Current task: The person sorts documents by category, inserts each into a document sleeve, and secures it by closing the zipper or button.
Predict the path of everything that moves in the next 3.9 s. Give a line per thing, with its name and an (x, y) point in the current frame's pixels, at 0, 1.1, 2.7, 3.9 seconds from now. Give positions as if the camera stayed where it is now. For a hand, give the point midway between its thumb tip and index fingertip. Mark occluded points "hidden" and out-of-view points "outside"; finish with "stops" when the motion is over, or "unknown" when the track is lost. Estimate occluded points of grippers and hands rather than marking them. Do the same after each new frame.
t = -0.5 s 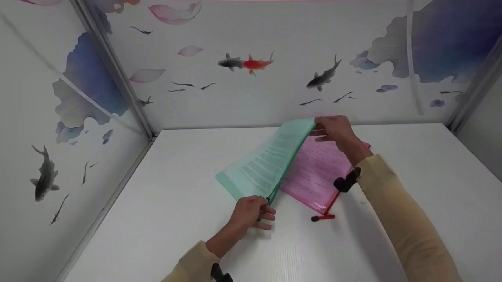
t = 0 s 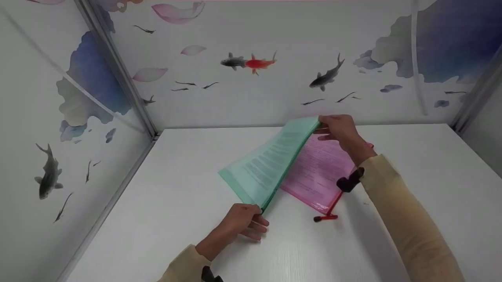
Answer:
green zippered document sleeve: (271, 164) (274, 162) (246, 167) (235, 163)
left hand: (265, 215) (246, 234) (250, 205) (242, 201)
right hand: (321, 119) (326, 117) (293, 149) unknown

